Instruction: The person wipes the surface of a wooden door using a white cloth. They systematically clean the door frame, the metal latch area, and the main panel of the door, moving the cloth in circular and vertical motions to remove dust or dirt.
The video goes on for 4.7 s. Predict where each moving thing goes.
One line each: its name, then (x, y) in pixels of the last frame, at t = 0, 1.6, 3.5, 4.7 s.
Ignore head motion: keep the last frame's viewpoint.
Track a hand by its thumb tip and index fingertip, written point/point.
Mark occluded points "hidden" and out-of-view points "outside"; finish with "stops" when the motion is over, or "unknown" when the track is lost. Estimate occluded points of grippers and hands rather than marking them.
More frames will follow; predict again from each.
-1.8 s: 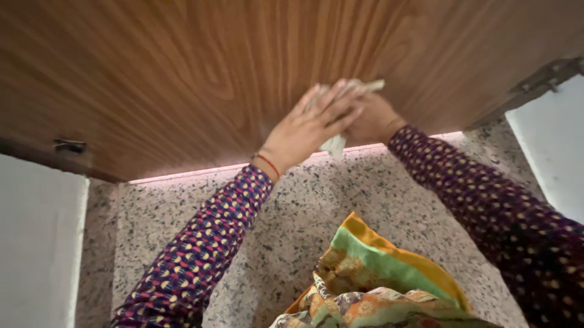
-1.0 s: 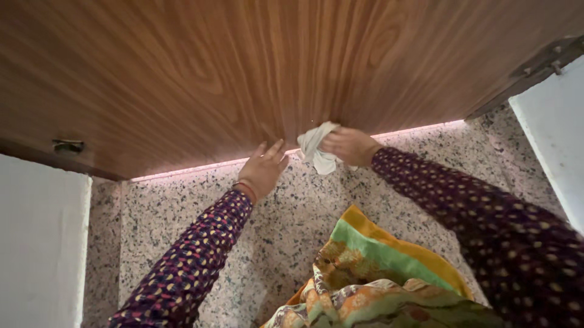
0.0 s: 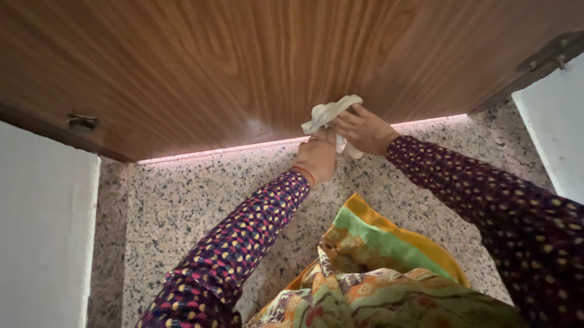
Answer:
white cloth: (330, 115) outside outside (397, 144)
left hand: (329, 160)/(327, 133) outside outside (401, 169)/(408, 146)
right hand: (350, 137)/(333, 123) outside outside (386, 149)/(390, 152)

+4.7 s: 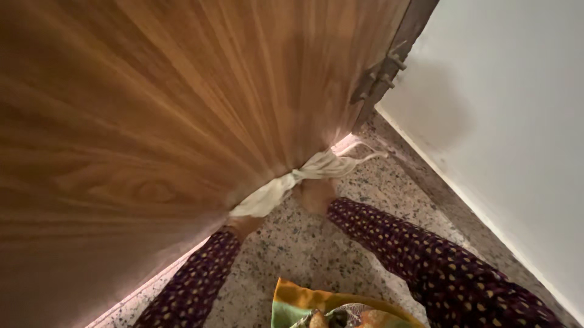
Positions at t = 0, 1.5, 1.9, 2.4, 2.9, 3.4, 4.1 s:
white cloth: (294, 179) (270, 91) (263, 60) outside (279, 13) outside outside
left hand: (298, 206)/(296, 181) (274, 105)/(298, 70) (258, 84)/(283, 48) outside (265, 51)/(271, 2) outside outside
right hand: (293, 185)/(299, 184) (312, 61)/(313, 62) (304, 29)/(307, 31) outside (300, 20)/outside outside (242, 41)/outside

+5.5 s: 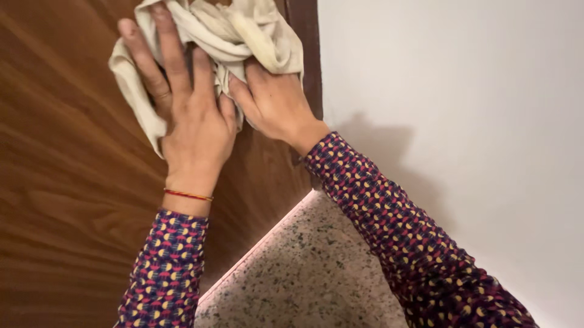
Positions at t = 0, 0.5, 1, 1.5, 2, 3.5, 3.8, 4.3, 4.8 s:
white cloth: (214, 46) (270, 142) (249, 75) (269, 132) (263, 123) (265, 130) (266, 130) (267, 140) (264, 142)
left hand: (219, 95)/(202, 62) (264, 155)/(269, 120) (258, 110)/(249, 73) (267, 152)/(265, 119) (260, 140)/(262, 114) (262, 164)/(271, 140) (254, 164)/(264, 137) (262, 167)/(271, 143) (274, 174)/(270, 144)
right hand: (235, 82)/(248, 69) (274, 158)/(278, 138) (271, 115)/(276, 108) (275, 152)/(277, 134) (273, 140)/(275, 123) (290, 121)/(289, 111) (293, 119)/(297, 110) (297, 127)/(295, 116) (286, 126)/(284, 117)

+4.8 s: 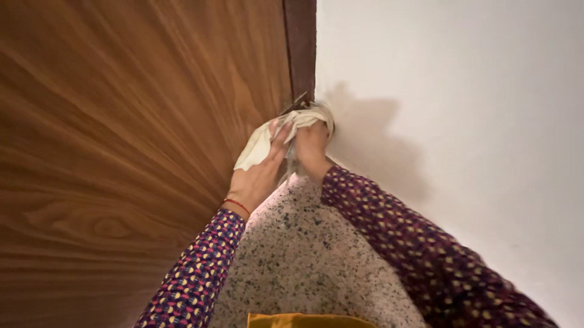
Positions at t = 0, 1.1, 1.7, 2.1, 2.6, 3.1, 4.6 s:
white cloth: (281, 132) (275, 136) (272, 134) (278, 142) (277, 141) (277, 119) (273, 153)
left hand: (290, 164)/(290, 134) (270, 164)/(280, 137) (271, 154)/(277, 127) (265, 168)/(277, 142) (263, 167)/(277, 140) (272, 175)/(276, 144) (257, 190)/(273, 163)
right hand: (304, 119)/(302, 111) (308, 119)/(309, 122) (303, 119)/(303, 114) (303, 134)/(305, 141) (301, 131)/(296, 127) (280, 130)/(292, 98) (300, 138)/(297, 130)

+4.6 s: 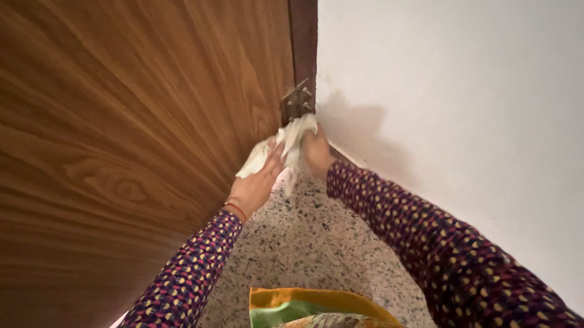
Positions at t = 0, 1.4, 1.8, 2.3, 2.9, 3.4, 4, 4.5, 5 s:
white cloth: (281, 144) (287, 123) (277, 91) (274, 124) (250, 79) (272, 123) (261, 104) (264, 120) (270, 136)
left hand: (265, 178)/(282, 153) (273, 166)/(288, 132) (271, 148)/(273, 117) (259, 163)/(271, 129) (263, 119)/(273, 76) (263, 155)/(275, 129) (264, 146)/(260, 104) (266, 136)/(277, 121) (257, 148)/(271, 125)
right hand: (308, 133)/(305, 125) (319, 92)/(320, 84) (281, 94)/(298, 55) (295, 133)/(291, 108) (288, 76)/(288, 41) (303, 133)/(299, 122) (293, 106)/(290, 87) (295, 125)/(304, 109) (304, 138)/(306, 124)

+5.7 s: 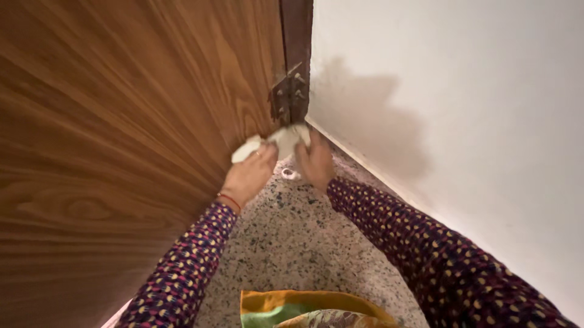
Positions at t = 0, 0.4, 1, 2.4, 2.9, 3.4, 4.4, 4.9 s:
white cloth: (276, 141) (270, 125) (262, 42) outside (266, 37) outside outside outside
left hand: (265, 165)/(274, 144) (266, 147)/(283, 124) (273, 108)/(264, 80) outside (252, 53)/(287, 21) outside outside outside
right hand: (301, 145)/(306, 135) (286, 138)/(292, 117) (272, 42)/outside outside outside (338, 10)/outside (336, 27)/(327, 8) (343, 24)/(339, 8)

